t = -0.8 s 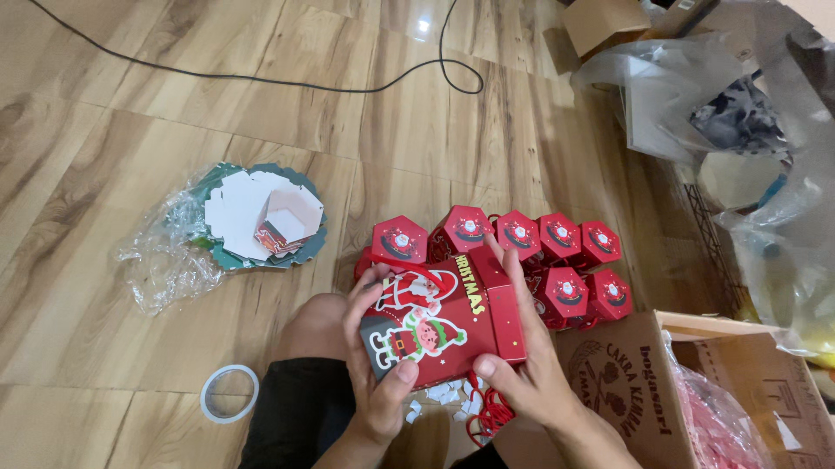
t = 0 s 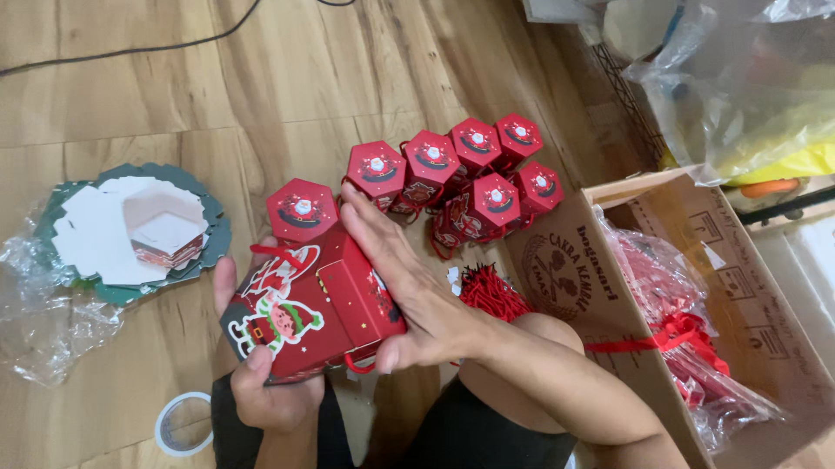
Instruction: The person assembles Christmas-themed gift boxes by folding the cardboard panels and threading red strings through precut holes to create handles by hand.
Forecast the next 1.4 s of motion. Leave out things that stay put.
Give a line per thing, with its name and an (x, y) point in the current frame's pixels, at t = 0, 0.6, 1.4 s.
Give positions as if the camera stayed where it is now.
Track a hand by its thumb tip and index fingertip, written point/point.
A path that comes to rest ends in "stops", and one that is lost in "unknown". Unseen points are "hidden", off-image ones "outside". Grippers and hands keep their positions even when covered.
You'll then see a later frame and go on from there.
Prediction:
red hexagonal Christmas gift box: (313, 313) (556, 119) (528, 123)
left hand: (261, 361)/(229, 267) (271, 347)/(264, 325) (295, 385)/(260, 358)
right hand: (387, 373)/(346, 220) (548, 129)/(597, 91) (521, 109)/(560, 93)

